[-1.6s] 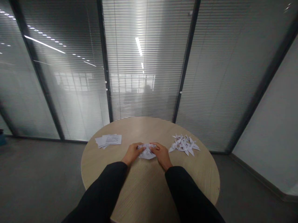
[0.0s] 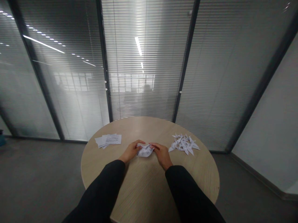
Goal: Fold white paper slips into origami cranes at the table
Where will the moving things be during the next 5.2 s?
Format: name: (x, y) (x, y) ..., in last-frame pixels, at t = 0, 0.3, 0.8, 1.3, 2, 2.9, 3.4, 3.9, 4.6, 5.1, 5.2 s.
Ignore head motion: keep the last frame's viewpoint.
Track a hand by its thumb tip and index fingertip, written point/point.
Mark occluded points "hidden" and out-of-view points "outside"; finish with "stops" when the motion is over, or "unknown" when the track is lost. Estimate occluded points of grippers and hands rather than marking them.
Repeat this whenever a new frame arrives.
white folded paper slip: (145, 151) (144, 154) (144, 155) (145, 155) (146, 156) (143, 152) (142, 154) (145, 144) (146, 151) stops
left hand: (142, 147)/(145, 144) (142, 147)/(144, 144) (145, 147)/(147, 146) (146, 146)/(150, 146) (147, 146)/(149, 149) (148, 145)/(146, 146) (143, 141)/(144, 145) (143, 140)/(147, 140) (145, 146)/(144, 144) stops
right hand: (151, 146)/(148, 144) (149, 147)/(147, 145) (147, 148)/(145, 146) (148, 147)/(147, 144) (149, 146)/(149, 143) (147, 148)/(147, 149) (146, 149)/(147, 152) (153, 143)/(150, 141) (150, 146)/(149, 143) stops

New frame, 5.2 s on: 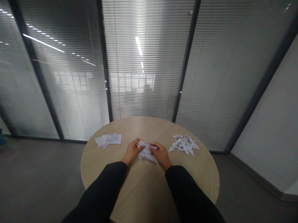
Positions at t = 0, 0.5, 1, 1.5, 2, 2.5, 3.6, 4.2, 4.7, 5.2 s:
left hand: (146, 146)/(144, 144) (144, 144)/(142, 142) (141, 142)/(142, 141) (145, 144)/(144, 147) (145, 144)/(145, 144) (144, 147)/(146, 144) (144, 145)/(147, 139) (147, 145)/(149, 139) (147, 147)/(148, 139) (146, 145)/(147, 144)

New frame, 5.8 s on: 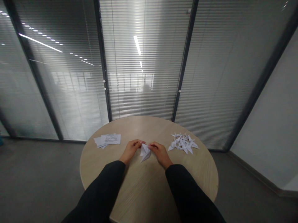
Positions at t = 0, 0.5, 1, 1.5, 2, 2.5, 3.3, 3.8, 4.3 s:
white folded paper slip: (145, 152) (145, 152) (145, 151) (145, 150) (146, 145) (147, 151) (143, 147) (145, 149) (142, 147)
left hand: (143, 142)/(145, 144) (145, 144)/(146, 142) (144, 144)/(144, 140) (143, 143)/(144, 138) (145, 145)/(146, 143) (145, 148)/(146, 149) (141, 140)/(140, 138) (144, 142)/(145, 144) (140, 140)/(139, 143)
right hand: (149, 146)/(148, 148) (149, 145)/(148, 147) (148, 146)/(148, 147) (149, 145)/(149, 147) (153, 142)/(151, 142) (151, 142)/(148, 142) (148, 146)/(147, 142) (149, 146)/(146, 143) (147, 150)/(144, 144)

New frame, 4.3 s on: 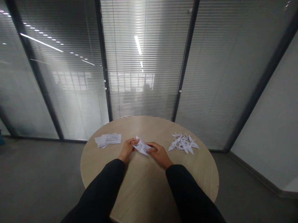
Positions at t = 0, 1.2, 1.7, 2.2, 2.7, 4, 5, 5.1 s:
white folded paper slip: (142, 147) (144, 150) (146, 150) (147, 151) (146, 152) (145, 151) (148, 148) (148, 148)
left hand: (141, 140)/(140, 143) (143, 142)/(144, 144) (146, 145)/(146, 143) (148, 147)/(150, 141) (148, 144)/(151, 143) (145, 143)/(145, 143) (147, 146)/(147, 144) (147, 146)/(148, 145)
right hand: (147, 150)/(145, 144) (148, 150)/(144, 146) (149, 147)/(149, 144) (148, 147)/(147, 144) (146, 148)/(147, 144) (149, 146)/(148, 147) stops

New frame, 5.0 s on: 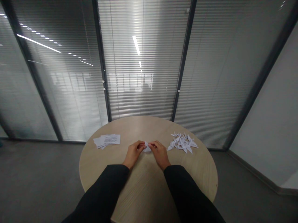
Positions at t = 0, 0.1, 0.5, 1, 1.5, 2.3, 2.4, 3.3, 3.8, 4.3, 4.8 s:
left hand: (146, 146)/(146, 144) (146, 147)/(146, 145) (147, 147)/(148, 147) (143, 143)/(143, 138) (145, 147)/(142, 138) (145, 145)/(146, 142) (145, 144)/(146, 144) (146, 145)/(144, 150) (146, 144)/(144, 150) (146, 145)/(144, 150) (147, 145)/(146, 143)
right hand: (149, 144)/(147, 145) (149, 145)/(147, 146) (149, 146)/(147, 148) (152, 142)/(151, 144) (154, 140)/(154, 141) (149, 144)/(149, 144) (148, 145)/(148, 145) (147, 146)/(149, 152) (148, 146)/(149, 151) (148, 146)/(148, 152) (147, 145)/(148, 148)

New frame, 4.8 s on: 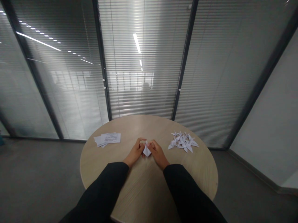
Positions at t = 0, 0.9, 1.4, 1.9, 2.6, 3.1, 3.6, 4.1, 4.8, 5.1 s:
left hand: (147, 144)/(147, 141) (144, 145)/(144, 147) (144, 145)/(143, 147) (144, 143)/(145, 146) (150, 148)/(148, 148) (151, 151)/(149, 152) (149, 150)/(149, 145) (147, 146)/(148, 143) (146, 146)/(147, 144) (146, 147)/(146, 145)
right hand: (148, 144)/(148, 147) (145, 149)/(142, 148) (145, 148)/(143, 148) (148, 145)/(145, 144) (149, 144)/(148, 143) (148, 144)/(149, 146) (150, 143)/(149, 145) (151, 142)/(149, 144) (149, 145)/(148, 147) (148, 147)/(147, 149)

